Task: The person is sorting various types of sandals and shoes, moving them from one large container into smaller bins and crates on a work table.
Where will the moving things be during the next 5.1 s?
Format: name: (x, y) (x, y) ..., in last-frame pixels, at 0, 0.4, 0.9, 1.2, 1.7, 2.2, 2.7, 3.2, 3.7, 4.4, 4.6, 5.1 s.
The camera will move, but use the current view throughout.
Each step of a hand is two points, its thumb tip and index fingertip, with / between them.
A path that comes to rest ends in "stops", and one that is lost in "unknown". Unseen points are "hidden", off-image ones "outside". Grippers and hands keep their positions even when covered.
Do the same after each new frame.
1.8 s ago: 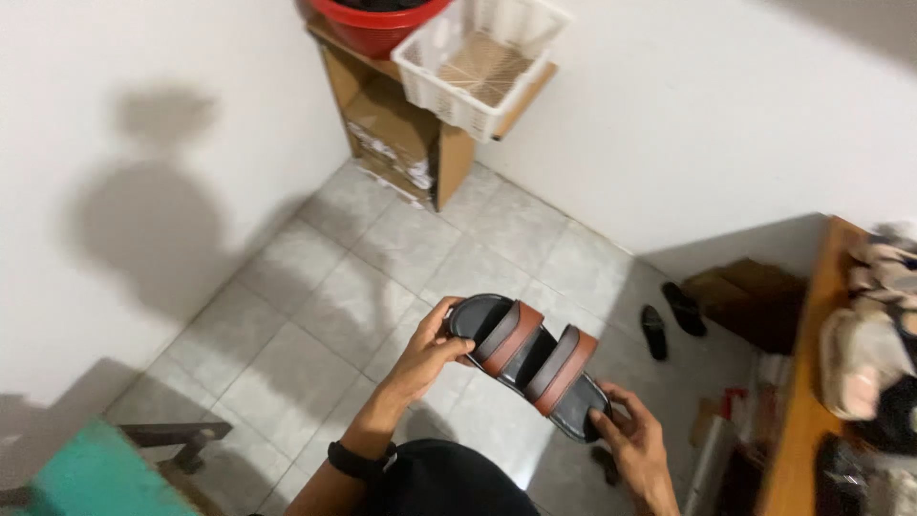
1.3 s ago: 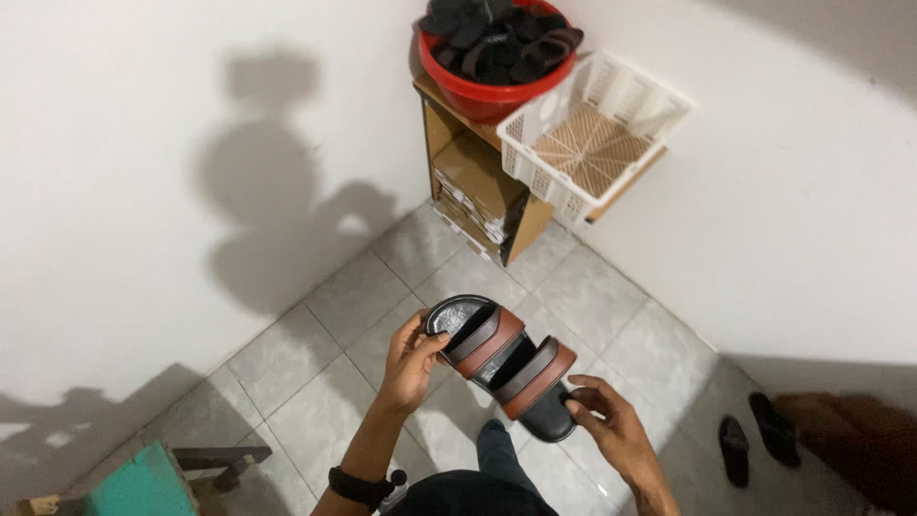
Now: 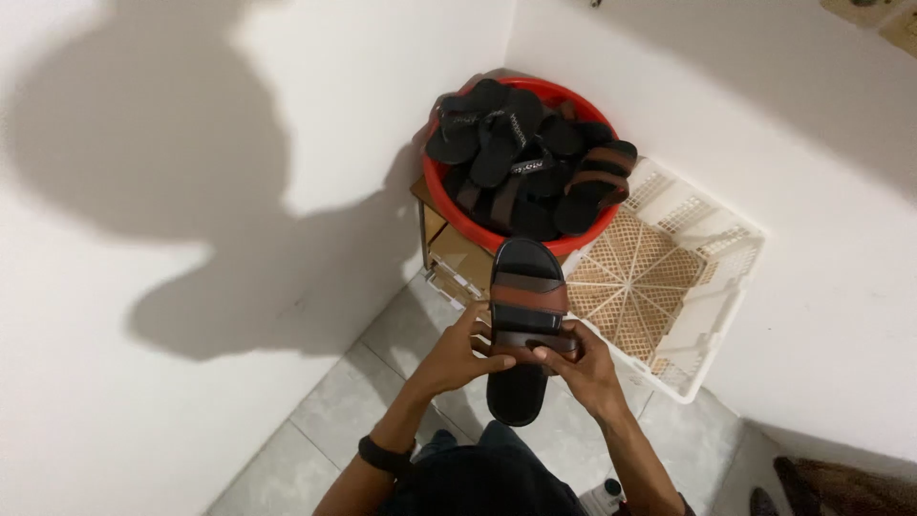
black slide sandal with two brown straps: (524, 327) (520, 266) (536, 201) (550, 182) (550, 176) (549, 176) (544, 172) (549, 172) (540, 192) stops
left hand: (514, 362)/(501, 304) (502, 262)/(499, 219) (519, 185)/(512, 156) (532, 170)/(523, 147) (544, 178)/(529, 148) (544, 182)/(528, 153) (536, 197)/(530, 164) (538, 210)/(534, 174) (520, 201)/(516, 175) (480, 243)/(484, 203) (461, 235)/(464, 195) (465, 370)/(497, 330)
right hand: (538, 351)/(546, 334) (548, 269)/(548, 254) (550, 197)/(557, 182) (565, 166)/(566, 156) (565, 167)/(570, 162) (564, 159)/(585, 135) (534, 186)/(543, 138) (533, 191)/(541, 148) (531, 185)/(548, 150) (510, 242)/(533, 215) (509, 256)/(547, 233) (526, 463)/(579, 453)

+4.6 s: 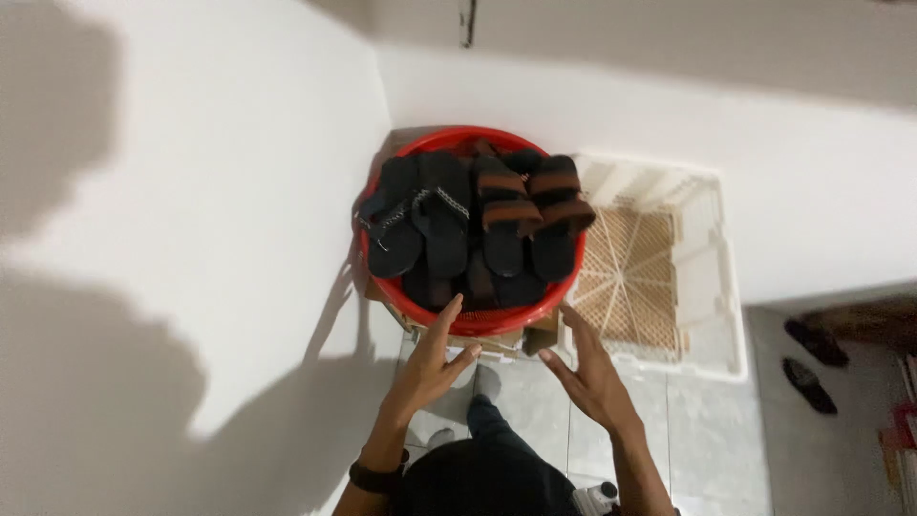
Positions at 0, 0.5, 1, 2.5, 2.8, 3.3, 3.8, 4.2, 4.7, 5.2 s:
left hand: (480, 348)/(458, 296) outside/(582, 458) outside unknown
right hand: (542, 351)/(565, 304) outside outside unknown

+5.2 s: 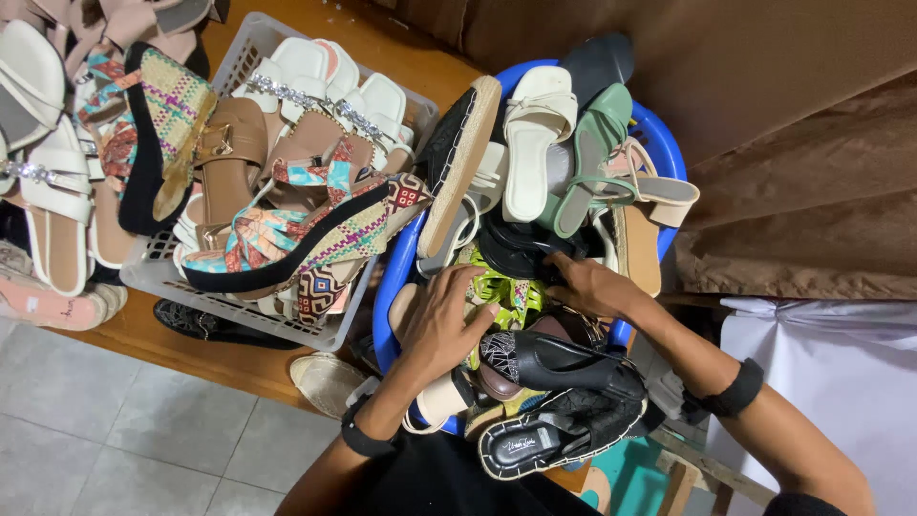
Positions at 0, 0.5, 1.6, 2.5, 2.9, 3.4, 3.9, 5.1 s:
black thong sandal with patterned strap: (527, 249) (525, 261) (495, 371) (442, 482) outside outside outside outside
left hand: (492, 308)/(478, 267) (504, 297)/(489, 257) (407, 433)/(376, 437) outside outside outside outside outside
right hand: (550, 293)/(549, 258) (558, 308)/(546, 269) (593, 437)/(610, 371) outside/(523, 500) outside outside outside outside

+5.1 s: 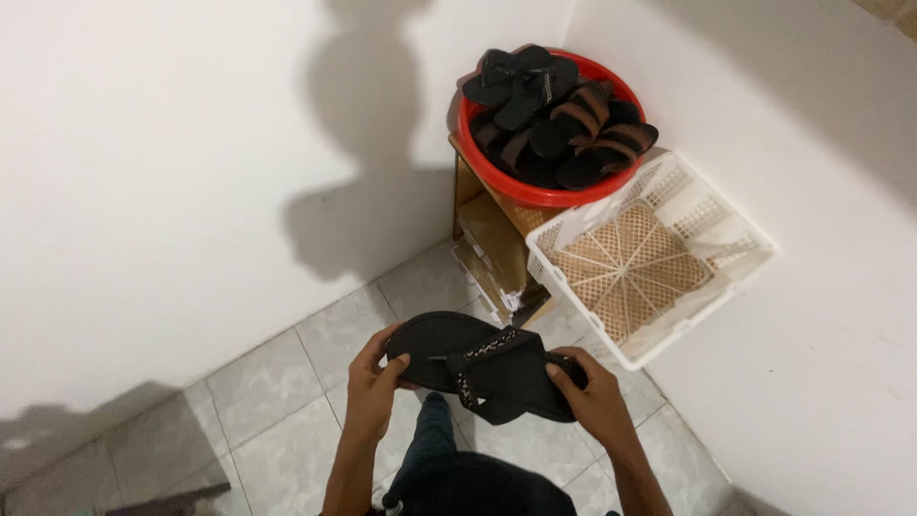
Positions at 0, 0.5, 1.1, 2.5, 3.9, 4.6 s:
black thong sandal with patterned strap: (484, 370) (460, 230) (489, 115) (489, 97) (494, 104) (496, 106)
left hand: (405, 357)/(405, 326) (399, 210)/(402, 189) (444, 103)/(449, 89) (450, 97)/(452, 72) stops
right hand: (550, 367)/(552, 358) (512, 250)/(532, 233) (510, 164)/(541, 116) (507, 147)/(537, 102) (529, 143)/(550, 128) (525, 150)/(549, 133)

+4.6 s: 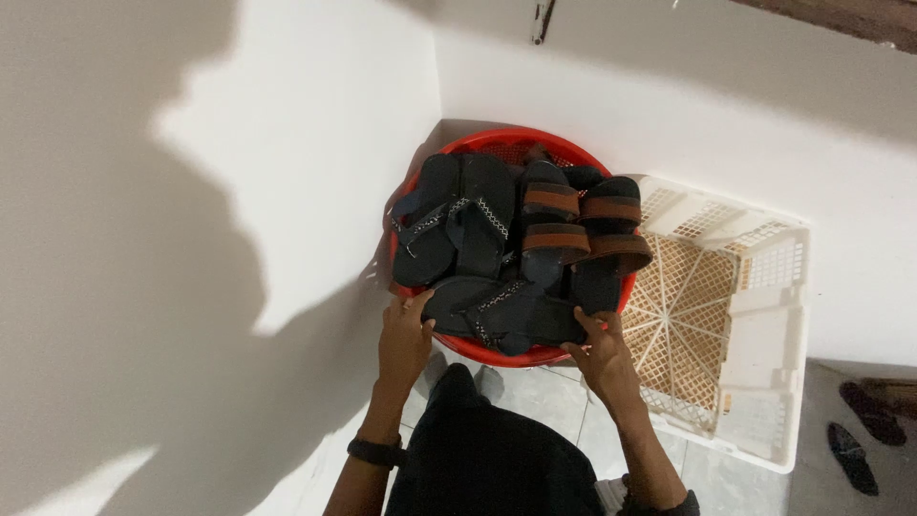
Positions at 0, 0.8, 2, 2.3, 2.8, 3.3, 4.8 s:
left hand: (433, 323)/(427, 292) (451, 352)/(447, 318) outside outside outside outside unknown
right hand: (563, 347)/(579, 310) (590, 393)/(624, 359) outside outside outside unknown

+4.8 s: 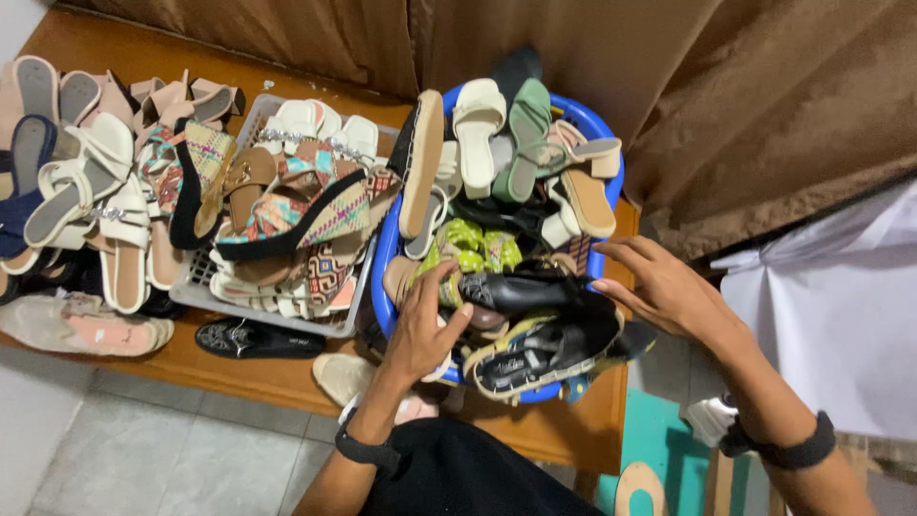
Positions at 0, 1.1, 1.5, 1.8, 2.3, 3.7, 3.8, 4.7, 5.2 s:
green strappy heeled sandal: (526, 140) (545, 135) (510, 215) (472, 213) (454, 220) stops
black slide sandal with two brown straps: hidden hidden (485, 168) (497, 174) (513, 181) (525, 213) (521, 218) (456, 383) outside
left hand: (466, 306)/(450, 261) (472, 270)/(456, 233) (469, 266)/(424, 215) (474, 271)/(442, 223) (487, 267)/(452, 217) (488, 244)/(471, 209) (503, 251)/(483, 210) (372, 463)/(347, 446) outside
right hand: (597, 289)/(599, 245) (540, 167)/(519, 138) (486, 244)/(498, 200) (494, 203)/(487, 178) (540, 183)/(515, 174) (580, 233)/(552, 224) (571, 245)/(550, 233) (560, 340)/(564, 284) outside/(372, 475)

